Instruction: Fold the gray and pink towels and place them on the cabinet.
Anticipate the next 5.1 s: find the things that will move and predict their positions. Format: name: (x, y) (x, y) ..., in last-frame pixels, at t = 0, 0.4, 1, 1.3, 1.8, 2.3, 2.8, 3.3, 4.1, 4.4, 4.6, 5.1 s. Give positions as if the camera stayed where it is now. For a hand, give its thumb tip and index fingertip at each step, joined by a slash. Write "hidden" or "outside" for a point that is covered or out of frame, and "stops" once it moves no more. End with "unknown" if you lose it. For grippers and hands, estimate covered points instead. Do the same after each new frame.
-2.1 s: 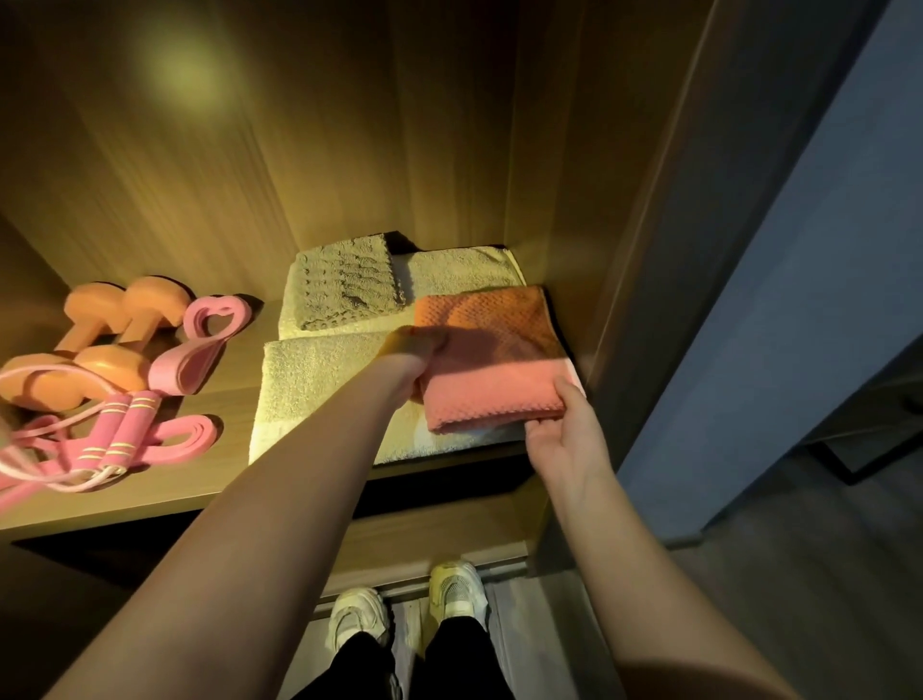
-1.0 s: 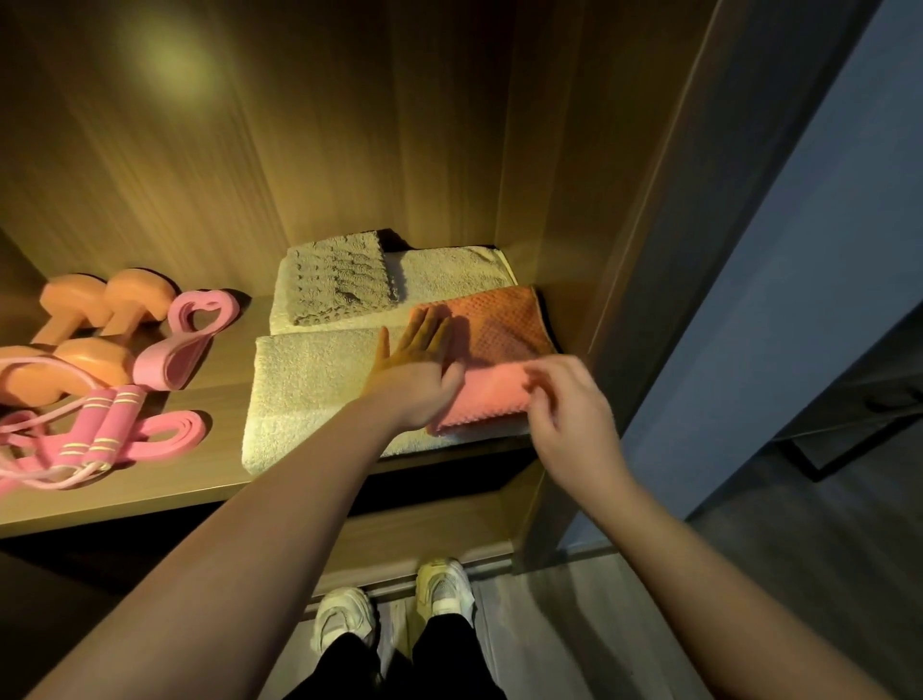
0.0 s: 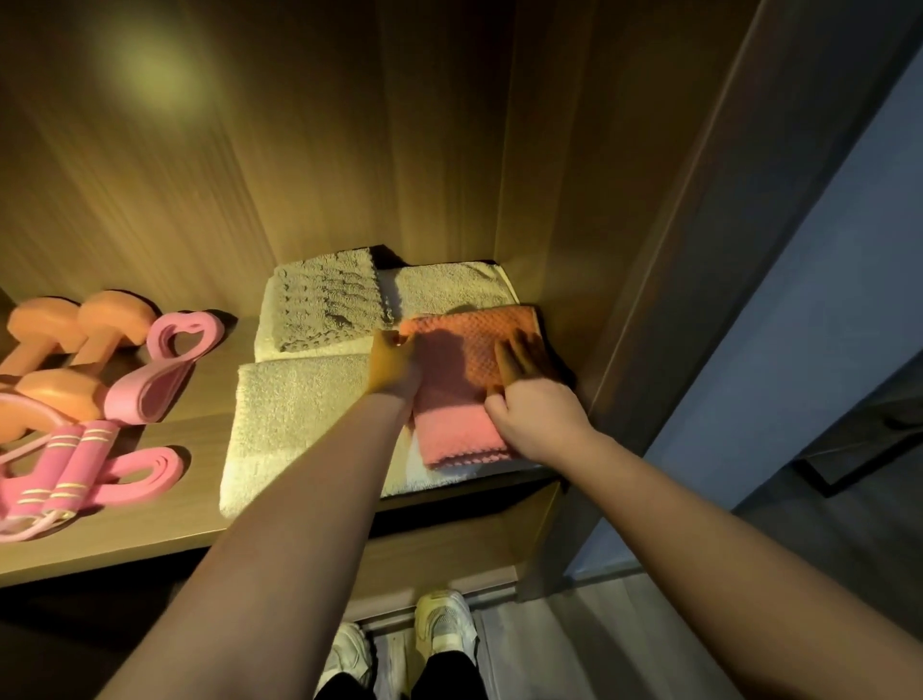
pink towel: (476, 384) (480, 389) (472, 376) (470, 381) (473, 374) (480, 381) (487, 368) stops
gray textured towel: (330, 299) (330, 299) (330, 299) (330, 299) (330, 299) (330, 299) (330, 299) (324, 297) (328, 300) (329, 387) (318, 475) (293, 672)
left hand: (414, 340)/(420, 345) (428, 336)/(430, 338) (419, 324)/(418, 328) (463, 370)/(440, 332) (465, 367)/(443, 315) (464, 373)/(420, 328) (461, 414)/(433, 355) (277, 334)/(261, 329) (285, 320)/(296, 317) (271, 395)/(266, 388) (230, 508)/(251, 471) (201, 693)/(214, 646)
right hand: (491, 388)/(510, 412) (487, 330)/(471, 314) (477, 319)/(473, 296) (479, 361)/(488, 321) (479, 368)/(499, 323) (498, 399)/(518, 371) (479, 356)/(505, 318) (377, 304)/(377, 315) (365, 328)/(358, 291) (362, 398)/(372, 387) (367, 465)/(373, 398) (285, 642)/(312, 608)

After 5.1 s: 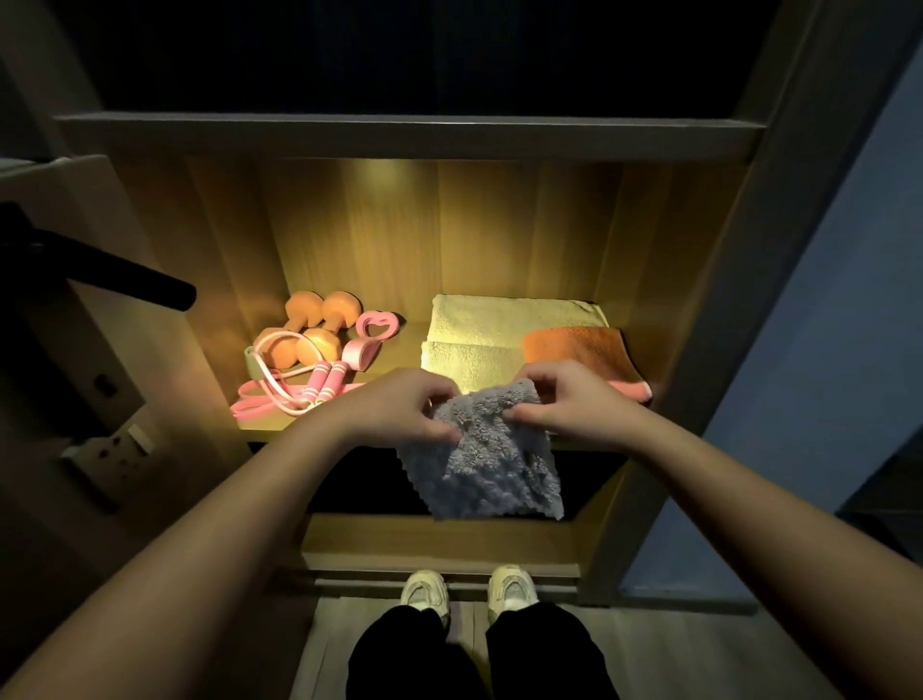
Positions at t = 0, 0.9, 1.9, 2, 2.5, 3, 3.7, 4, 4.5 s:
gray textured towel: (486, 452) (487, 411) (476, 358) (476, 347) (474, 361) (472, 365) (470, 365) (469, 366) (474, 371)
left hand: (462, 430)/(464, 419) (401, 390)/(462, 407) (439, 358)/(449, 363) (445, 341)/(450, 349) (456, 356)/(437, 360) (453, 345)/(443, 354) (448, 360)/(436, 361) (433, 372)/(425, 358) (467, 369)/(453, 343)
right hand: (502, 413)/(510, 408) (525, 413)/(514, 413) (502, 360)/(516, 345) (501, 351)/(513, 353) (485, 362)/(491, 335) (484, 367)/(486, 336) (476, 371)/(487, 341) (476, 372)/(486, 341) (480, 373)/(493, 345)

